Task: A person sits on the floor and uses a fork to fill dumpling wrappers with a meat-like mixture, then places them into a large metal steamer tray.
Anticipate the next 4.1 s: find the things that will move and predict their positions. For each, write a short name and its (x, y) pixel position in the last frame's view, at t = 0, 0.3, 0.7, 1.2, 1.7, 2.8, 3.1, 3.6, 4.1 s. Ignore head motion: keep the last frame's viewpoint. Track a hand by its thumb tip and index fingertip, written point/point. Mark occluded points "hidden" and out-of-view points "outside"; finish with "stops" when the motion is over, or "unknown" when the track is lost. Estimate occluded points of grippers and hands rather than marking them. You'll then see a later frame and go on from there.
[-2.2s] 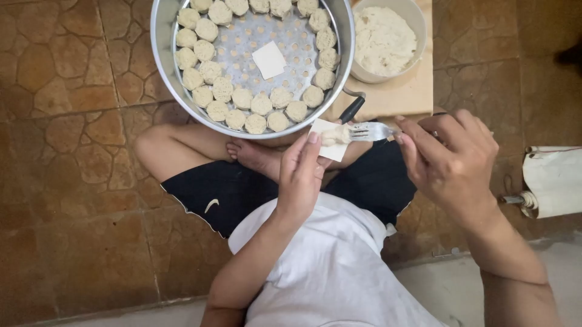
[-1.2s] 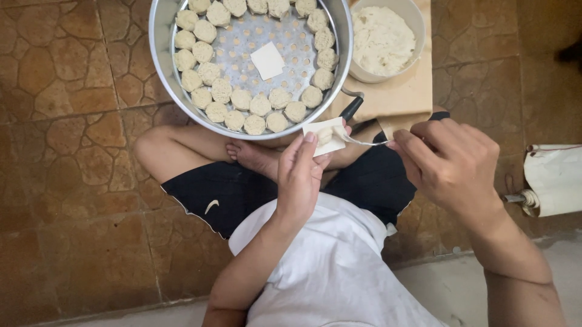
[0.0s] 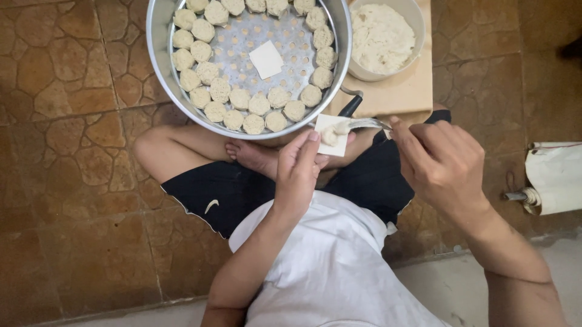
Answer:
metal fork: (381, 125) (384, 132) (383, 126) (382, 142) (386, 148) (391, 127) (395, 124) (398, 129) (389, 150)
left hand: (319, 133)/(332, 145) (319, 133)/(336, 142) (316, 136)/(336, 129) (316, 130)/(334, 135) (322, 137)/(336, 146) (329, 137)/(345, 130) (329, 140)/(348, 130) (321, 143)/(330, 161) (323, 136)/(347, 123)
right hand: (398, 123)/(395, 124) (395, 135)/(392, 119) (396, 125)/(392, 126) (396, 130)/(403, 133) (393, 140)/(398, 128) (410, 130)/(407, 130) (415, 123)/(416, 138) (414, 125)/(411, 123) (429, 137)/(402, 137)

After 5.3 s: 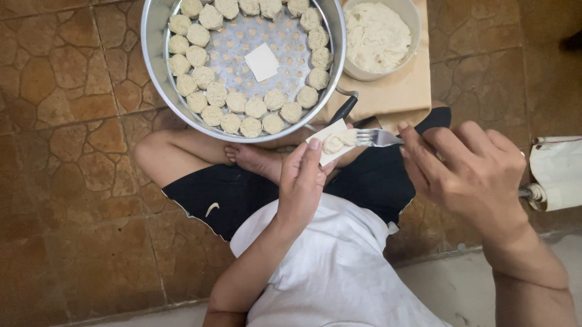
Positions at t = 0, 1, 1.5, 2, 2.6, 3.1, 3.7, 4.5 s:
metal fork: (390, 139) (391, 140) (389, 147) (392, 135) (397, 129) (391, 138) (391, 147) (393, 143)
left hand: (318, 139)/(341, 126) (311, 135)/(332, 125) (318, 136)/(337, 140) (319, 137)/(323, 154) (326, 137)/(339, 123) (314, 135)/(329, 124) (312, 136)/(329, 116) (321, 141)/(335, 133)
right hand: (401, 137)/(402, 130) (426, 140)/(407, 130) (416, 134)/(408, 139) (413, 134)/(410, 139) (424, 131)/(422, 140) (426, 145)/(408, 139) (424, 145)/(411, 146) (420, 150)/(408, 143)

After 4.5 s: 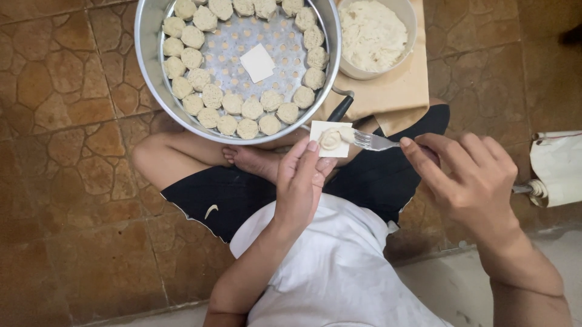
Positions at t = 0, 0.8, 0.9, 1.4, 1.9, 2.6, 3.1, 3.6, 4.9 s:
metal fork: (389, 144) (393, 137) (391, 138) (392, 140) (389, 150) (391, 156) (392, 154) (394, 151) (396, 137)
square dumpling wrapper with filling: (330, 139) (334, 146) (332, 144) (332, 145) (325, 141) (335, 146) (334, 152) (333, 154) (333, 140)
left hand: (317, 142)/(331, 133) (319, 140)/(338, 127) (316, 140)/(335, 137) (318, 141)/(335, 135) (310, 140)/(326, 127) (317, 142)/(335, 132) (322, 139)/(341, 130) (325, 142)/(345, 137) (317, 137)/(334, 126)
right hand: (416, 150)/(404, 143) (416, 139)/(408, 139) (408, 140)/(418, 156) (416, 149)/(408, 142) (428, 155)/(405, 145) (422, 148)/(407, 149) (441, 148)/(406, 146) (433, 144)/(408, 144) (436, 146)/(409, 135)

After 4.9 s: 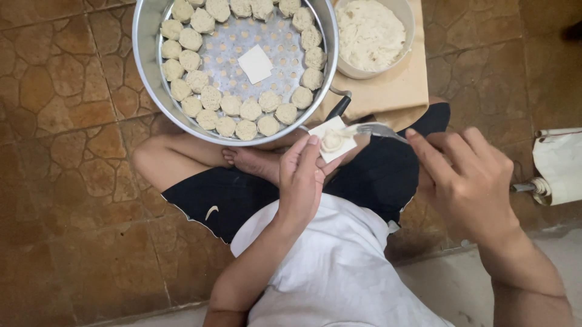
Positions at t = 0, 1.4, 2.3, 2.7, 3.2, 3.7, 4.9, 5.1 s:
metal fork: (395, 135) (402, 145) (418, 56) (405, 14) (399, 17) (397, 16) (412, 11) (416, 17)
square dumpling wrapper with filling: (332, 139) (333, 141) (306, 116) (299, 92) stops
left hand: (316, 137)/(332, 126) (319, 137)/(333, 132) (292, 114)/(310, 97) (283, 82)/(303, 72) (288, 82)/(307, 73) stops
right hand: (435, 144)/(408, 134) (449, 133)/(424, 143) (447, 55)/(452, 74) (441, 18)/(428, 37) (419, 18)/(425, 23) (416, 11)/(419, 3) outside/(441, 27) (427, 6)/(451, 36)

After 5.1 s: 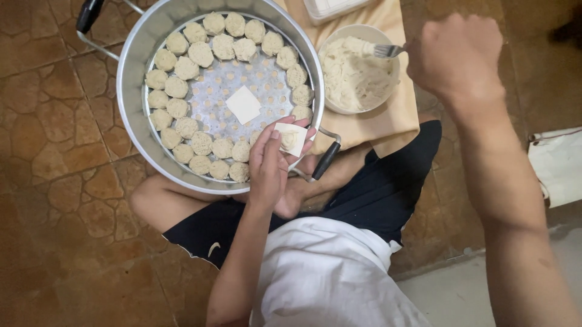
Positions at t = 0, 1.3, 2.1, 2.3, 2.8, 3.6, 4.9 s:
metal fork: (398, 50) (369, 55) (385, 40) (371, 37) (363, 52) (360, 54) (385, 76)
right hand: (408, 39)/(435, 67) (378, 50)/(381, 61) (405, 36)/(409, 38) (405, 40)/(398, 46) (375, 52)/(385, 56) (369, 48)/(377, 54) (398, 73)/(404, 83)

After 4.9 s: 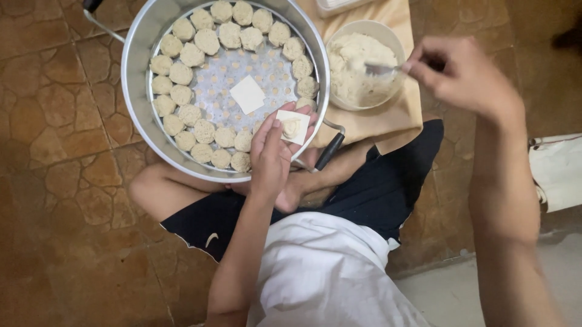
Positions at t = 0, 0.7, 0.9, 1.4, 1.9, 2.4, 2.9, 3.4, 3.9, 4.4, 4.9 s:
metal fork: (393, 69) (337, 136) (335, 139) (336, 144) (336, 152) (343, 156) (345, 160) (348, 174) (351, 172) (351, 158) (350, 160)
square dumpling wrapper with filling: (292, 127) (297, 154) (296, 161) (296, 167) (296, 172) (297, 170) (299, 170) (293, 170) (302, 171) (299, 167) (296, 168)
left hand: (280, 122)/(295, 106) (284, 152)/(299, 129) (283, 159)/(298, 136) (282, 165)/(294, 139) (280, 174)/(296, 141) (281, 178)/(291, 140) (284, 173)/(297, 141) (284, 181)/(289, 141) (288, 175)/(302, 140) (285, 171)/(299, 139) (281, 168)/(307, 145)
right hand: (406, 67)/(412, 77) (347, 131)/(360, 132) (349, 133)/(367, 135) (349, 134)/(376, 158) (356, 148)/(375, 161) (367, 147)/(369, 152) (364, 148)/(365, 153) (378, 154)/(369, 166) (374, 148)/(383, 171) (370, 150)/(378, 152) (367, 156)/(374, 163)

